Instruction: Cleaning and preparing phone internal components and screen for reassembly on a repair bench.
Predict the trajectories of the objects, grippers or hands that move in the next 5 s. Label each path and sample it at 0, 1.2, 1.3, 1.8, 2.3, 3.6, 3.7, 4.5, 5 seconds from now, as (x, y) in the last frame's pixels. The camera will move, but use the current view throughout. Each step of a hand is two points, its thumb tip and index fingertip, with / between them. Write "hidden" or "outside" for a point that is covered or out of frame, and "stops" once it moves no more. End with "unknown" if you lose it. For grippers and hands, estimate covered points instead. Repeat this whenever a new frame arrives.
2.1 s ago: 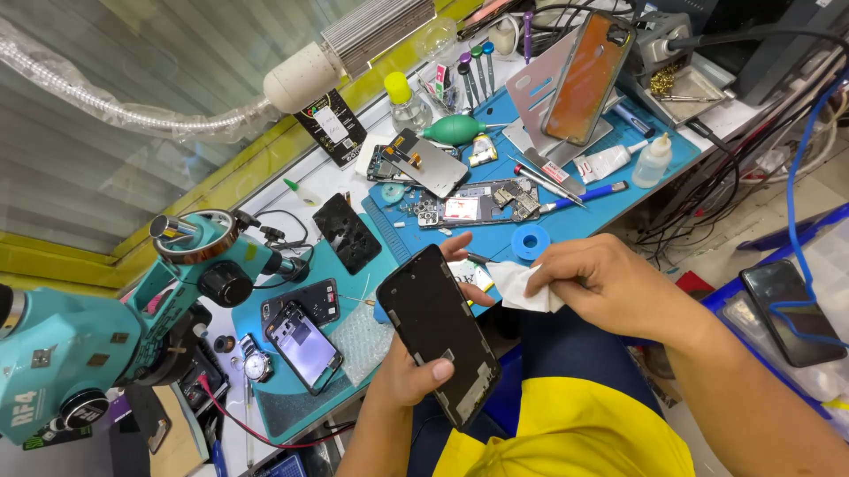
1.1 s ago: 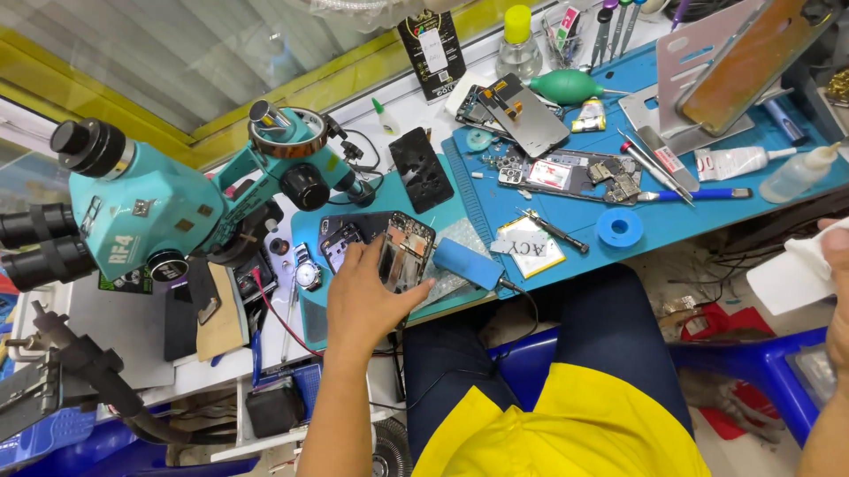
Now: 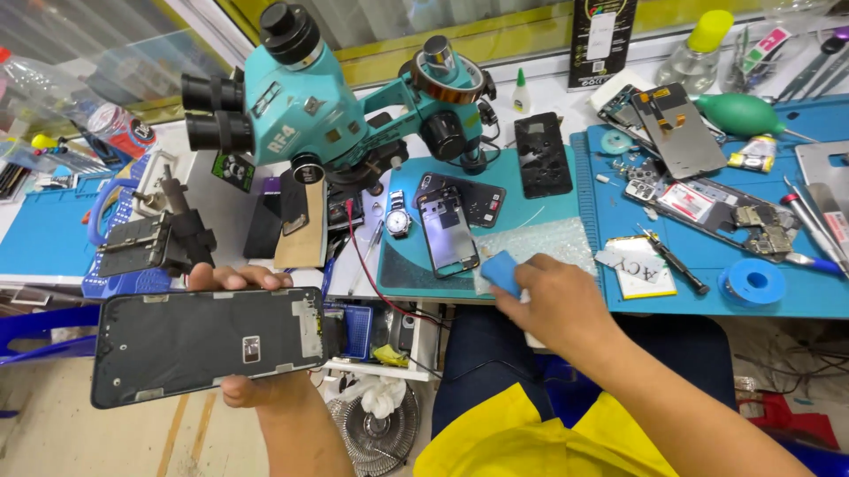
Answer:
black phone screen assembly: (208, 344) (602, 252) (611, 248) (663, 248) (747, 277) stops
white tissue: (535, 339) (801, 354) outside outside outside outside outside outside outside
blue corded rotary tool: (503, 273) (409, 268) stops
left hand: (228, 381)/(200, 272) (590, 288)/(575, 219) (593, 286)/(579, 218) (644, 281)/(637, 205) outside outside outside outside outside
right hand: (493, 292)/(522, 296) (810, 333)/(806, 318) outside outside outside outside outside outside outside

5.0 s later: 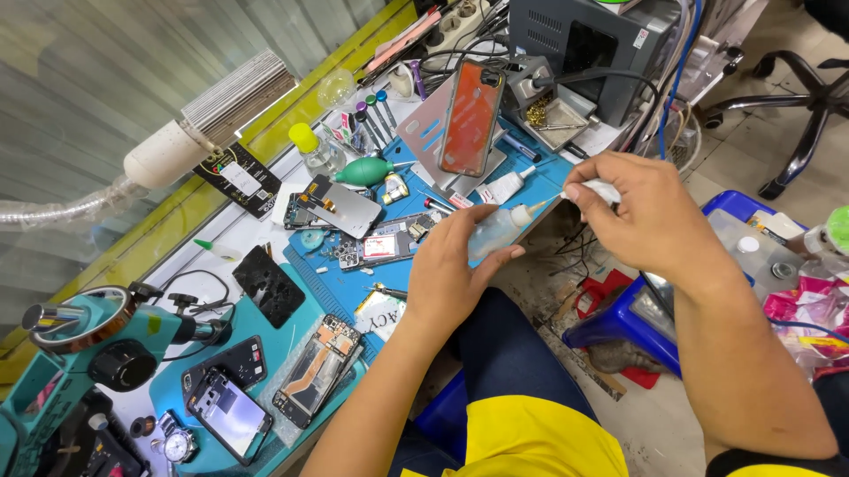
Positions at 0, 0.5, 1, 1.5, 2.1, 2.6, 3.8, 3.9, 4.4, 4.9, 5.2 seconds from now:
black phone screen assembly: (317, 371) (317, 371) (317, 363) (290, 358) (269, 353) (233, 339) (219, 345) (228, 340) (243, 339) (282, 342) (293, 350)
white tissue: (600, 193) (561, 152) hidden hidden hidden (479, 210) (283, 394) (289, 387) (331, 337) (325, 288) (332, 285)
translucent squeeze bottle: (497, 231) (541, 181) stops
left hand: (520, 252)/(494, 212) (352, 314)/(306, 263) (340, 390)/(280, 335) (316, 378)/(229, 334) (236, 376)/(288, 314) (220, 353)/(247, 293) (216, 374)/(243, 307) (216, 365)/(226, 306) (296, 336)/(208, 324) (338, 350)/(230, 329) (348, 355)/(243, 326)
right hand: (571, 190)/(570, 192) (570, 147)/(571, 140) (571, 143)/(572, 143) (567, 138)/(572, 133) (554, 141)/(555, 134) (481, 217)/(467, 185) (292, 395)/(284, 395) (299, 380)/(294, 385) (330, 332)/(324, 333) (310, 284)/(307, 283) (311, 277)/(314, 277)

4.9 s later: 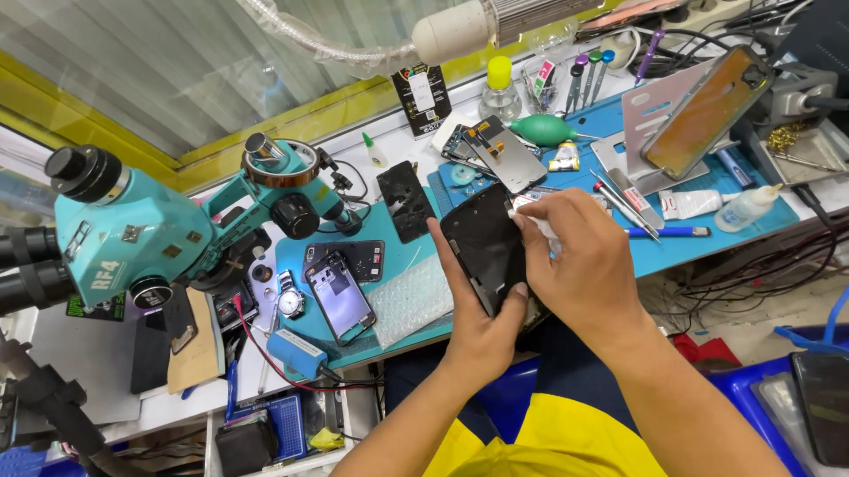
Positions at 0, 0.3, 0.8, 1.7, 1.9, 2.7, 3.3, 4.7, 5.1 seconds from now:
black phone screen assembly: (491, 256) (500, 268) (506, 285) (510, 280) (485, 269) (431, 256) (421, 249) stops
white tissue: (537, 223) (543, 223) (524, 201) (555, 230) (541, 256) (517, 279) hidden (536, 272) (505, 262)
left hand: (519, 287)/(433, 223) (531, 296)/(446, 226) (530, 306)/(447, 228) (533, 305)/(451, 235) (518, 295)/(432, 231) (437, 264)/(382, 233) (389, 283)/(430, 229) (455, 257)/(413, 216) (461, 260)/(427, 223)
right hand: (522, 213)/(523, 211) (525, 207)/(528, 208) (532, 209)/(527, 204) (527, 215)/(540, 223) (516, 245)/(531, 256) (501, 281)/(507, 285) (474, 303)/(463, 304) (513, 262)/(510, 257) (480, 247)/(482, 247)

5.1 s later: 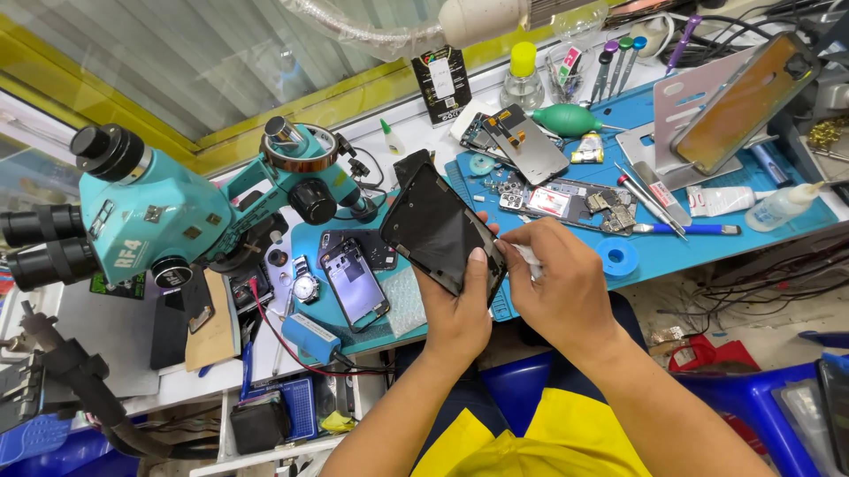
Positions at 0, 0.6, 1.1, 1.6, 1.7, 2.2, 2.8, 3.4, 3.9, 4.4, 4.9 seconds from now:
black phone screen assembly: (442, 238) (445, 249) (470, 256) (429, 233) (433, 232) (457, 245) (492, 277) (454, 255) (455, 246) (454, 242) (475, 236)
white tissue: (527, 257) (523, 272) (533, 243) (600, 248) (574, 264) (535, 266) (547, 249) (593, 243) (534, 280) (557, 290) (549, 302)
left hand: (481, 253)/(446, 215) (480, 263)/(442, 224) (501, 280)/(451, 226) (454, 243)/(422, 204) (458, 244)/(424, 203) (491, 272)/(419, 225) (523, 300)/(444, 241) (484, 269)/(436, 219) (447, 328)/(426, 201) (411, 353)/(418, 197) (438, 239)/(352, 211)
right hand: (500, 240)/(503, 241) (502, 258)/(508, 261) (509, 231)/(515, 229) (567, 234)/(579, 233) (542, 253)/(553, 248) (509, 254)/(517, 257) (521, 234)/(532, 242) (570, 235)/(561, 212) (501, 315)/(480, 265) (520, 271)/(507, 275) (511, 287)/(520, 314)

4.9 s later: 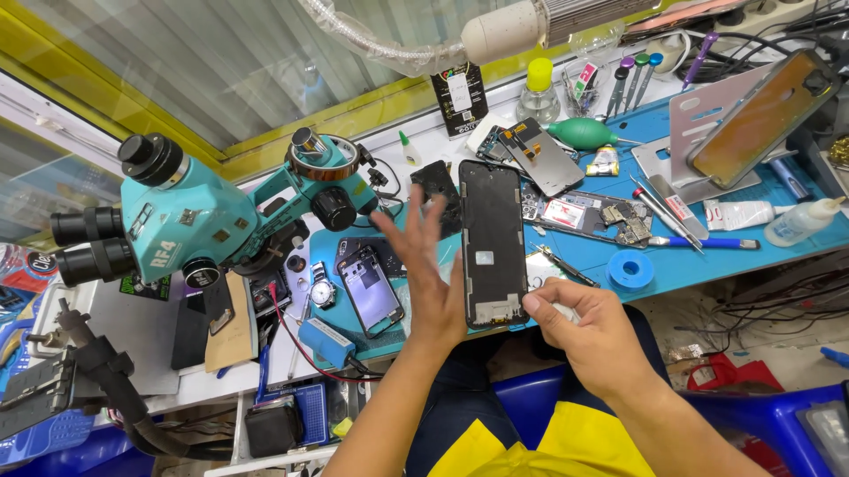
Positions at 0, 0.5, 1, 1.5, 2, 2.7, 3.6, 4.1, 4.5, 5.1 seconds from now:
black phone screen assembly: (492, 245) (412, 304) (444, 313) (480, 335) (499, 335) (461, 293) (486, 290) (523, 319) (526, 328) (477, 295)
white tissue: (565, 313) (571, 286) (577, 253) (565, 255) (570, 266) (569, 279) (557, 272) (559, 256) (565, 247) (627, 231)
left hand: (456, 248)/(375, 218) (464, 315)/(385, 240) (489, 338)/(450, 257) (538, 343)/(496, 283) (555, 336)/(512, 286) (490, 316)/(474, 252) (499, 293)/(483, 240) (532, 316)/(547, 286) (533, 325)/(556, 287) (441, 272)/(513, 235)
right hand: (527, 296)/(535, 323) (563, 315)/(524, 292) (543, 252)/(542, 250) (536, 259)/(544, 256) (544, 273)/(548, 275) (548, 281)/(548, 282) (531, 273)/(536, 278) (537, 256)/(544, 262) (541, 247)/(550, 251) (592, 222)/(599, 216)

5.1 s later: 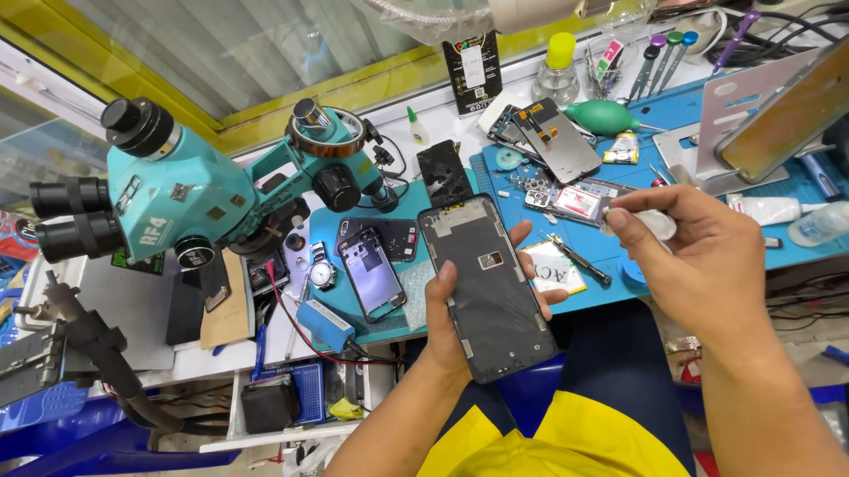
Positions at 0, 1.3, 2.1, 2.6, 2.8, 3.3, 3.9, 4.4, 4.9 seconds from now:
black phone screen assembly: (487, 288) (500, 277) (531, 311) (521, 303) (521, 303) (534, 312) (502, 285) (500, 281) (528, 297)
white tissue: (653, 225) (576, 286) (585, 235) (610, 224) (607, 229) (590, 233) (607, 244) (605, 255) (595, 216)
left hand: (450, 262)/(528, 224) (507, 276)/(517, 214) (542, 309)/(567, 293) (509, 287)/(568, 251) (509, 289)/(568, 253) (552, 315)/(568, 313) (493, 267)/(539, 230) (488, 261)/(532, 225) (527, 276)/(569, 284)
right hand: (616, 213)/(623, 207) (554, 290)/(559, 288) (558, 231)/(565, 235) (571, 214)/(584, 217) (572, 218)/(585, 218) (561, 236)/(578, 238) (597, 240)/(567, 214) (599, 243)/(559, 227) (560, 203)/(589, 192)

